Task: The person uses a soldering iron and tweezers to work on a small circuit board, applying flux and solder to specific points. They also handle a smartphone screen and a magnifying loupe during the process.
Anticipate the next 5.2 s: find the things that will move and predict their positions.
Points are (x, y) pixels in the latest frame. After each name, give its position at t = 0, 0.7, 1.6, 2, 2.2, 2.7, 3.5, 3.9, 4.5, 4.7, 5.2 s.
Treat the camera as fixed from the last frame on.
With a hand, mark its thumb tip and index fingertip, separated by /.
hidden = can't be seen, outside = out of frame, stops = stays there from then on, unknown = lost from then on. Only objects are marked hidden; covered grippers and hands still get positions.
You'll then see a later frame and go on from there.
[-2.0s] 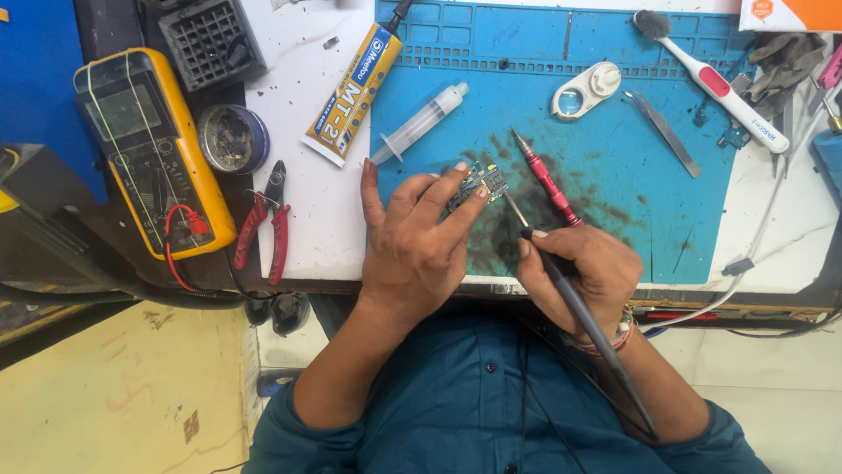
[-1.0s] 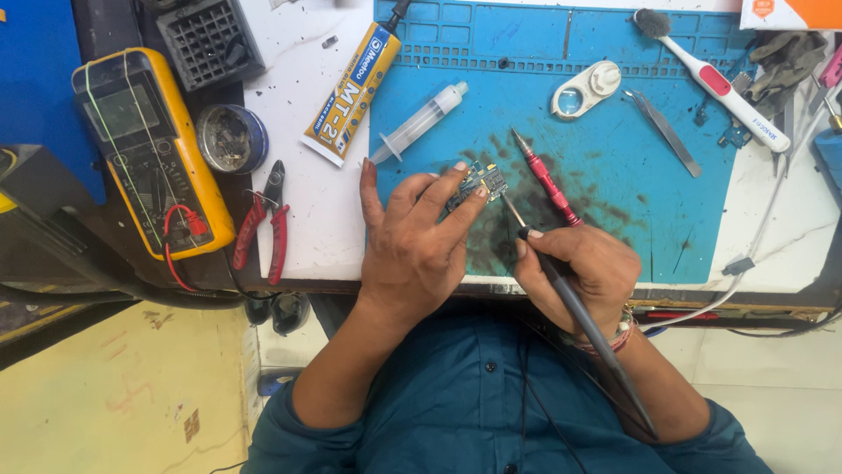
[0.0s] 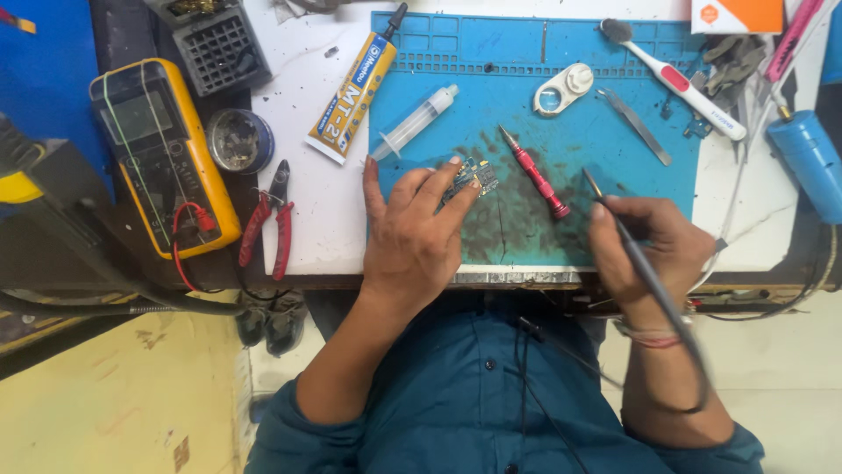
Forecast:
white and red toothbrush: (674, 79) (674, 79) (674, 79) (683, 70) (679, 64) (625, 143) (572, 163) (589, 157) (563, 166) (592, 155) (550, 188)
red precision screwdriver: (535, 174) (535, 174) (535, 174) (535, 174) (535, 174) (566, 107) (585, 93) stops
left hand: (451, 219)/(472, 185) (345, 299)/(335, 285) (403, 322)/(395, 319) (471, 209)/(458, 168) (474, 206)/(459, 157) (468, 209)/(464, 173) (463, 213)/(465, 169) (462, 212)/(464, 173) (466, 214)/(468, 172) (463, 214)/(465, 170) (467, 216)/(466, 166)

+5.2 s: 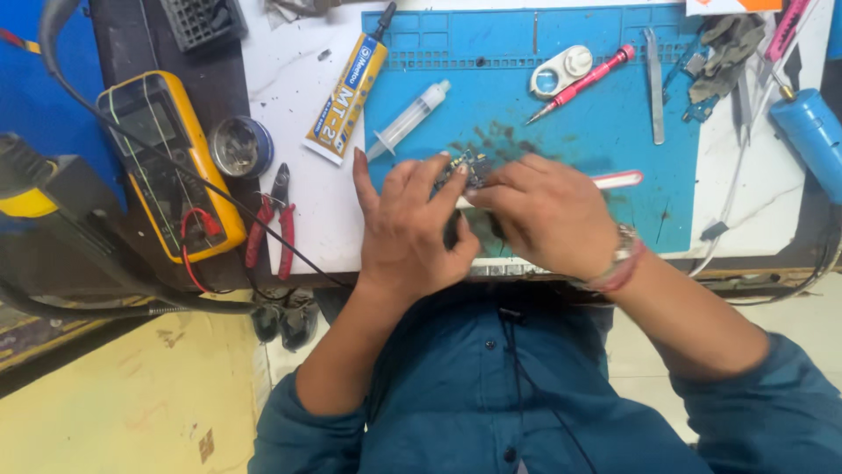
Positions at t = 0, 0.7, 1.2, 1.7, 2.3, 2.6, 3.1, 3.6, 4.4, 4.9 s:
white and red toothbrush: (550, 191) (572, 217) (552, 221) (555, 215) (530, 220) (524, 223) (539, 233) (594, 236) (564, 205) (564, 200)
left hand: (465, 219)/(463, 169) (479, 213)/(457, 156) (480, 213)/(466, 165) (480, 217)/(466, 167) (499, 254)/(459, 167) (514, 274)/(456, 164) (506, 278)/(456, 169) (487, 225)/(454, 161) (470, 213)/(462, 174) (472, 216)/(462, 177)
right hand: (499, 213)/(478, 199) (535, 195)/(525, 184) (515, 210)/(491, 194) (517, 211)/(490, 191) (492, 231)/(462, 201) (487, 222)/(457, 196) (492, 245)/(468, 212) (553, 206)/(546, 194) (500, 200)/(486, 190) (500, 196)/(490, 190)

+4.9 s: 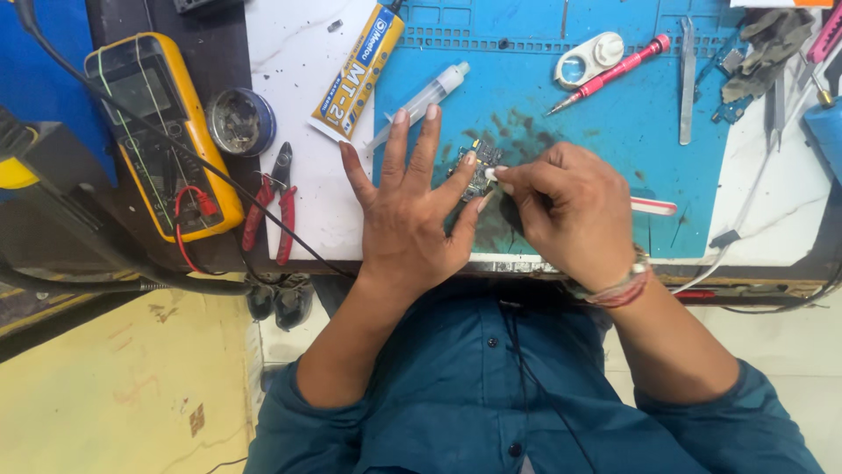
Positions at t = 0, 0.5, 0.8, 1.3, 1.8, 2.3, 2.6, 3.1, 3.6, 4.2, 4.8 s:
small circuit board: (476, 171) (479, 170) (479, 171) (482, 174) (480, 168) (481, 167) (479, 168) (481, 154) (479, 156) (478, 159) (481, 165)
white and red toothbrush: (580, 191) (576, 190) (587, 190) (589, 192) (584, 183) (583, 173) (579, 187) (584, 162) (590, 191) (578, 186) (587, 192)
right hand: (512, 184)/(503, 177) (510, 181)/(499, 170) (515, 180)/(506, 171) (510, 178)/(504, 171) (513, 173)/(507, 169) (515, 148)/(511, 140) (514, 174)/(505, 169) (517, 137)/(512, 131) (513, 178)/(508, 171) (505, 175)/(499, 163) (512, 178)/(504, 169)

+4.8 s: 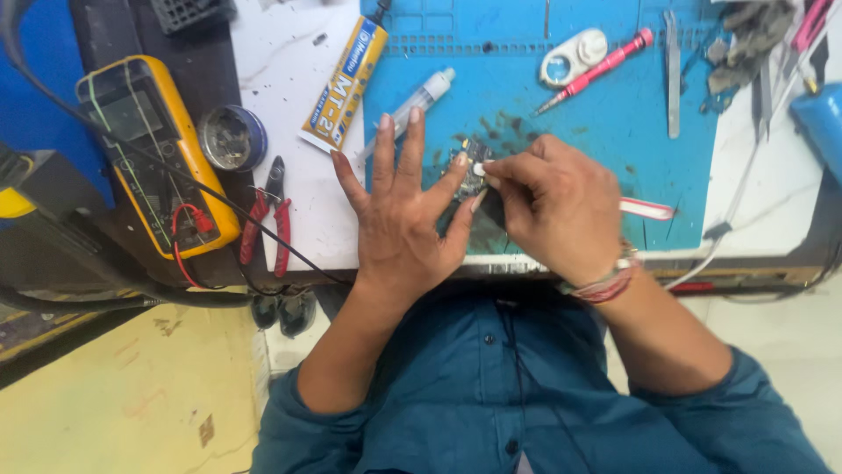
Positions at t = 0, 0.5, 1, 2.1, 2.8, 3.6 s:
white and red toothbrush: (574, 191) (569, 192) (571, 190) (588, 202) (570, 181) (566, 191)
right hand: (499, 180)/(492, 171) (494, 181)/(491, 172) (491, 172)/(491, 168) (523, 179)/(522, 168) (498, 165)/(497, 161) (490, 188)/(491, 185)

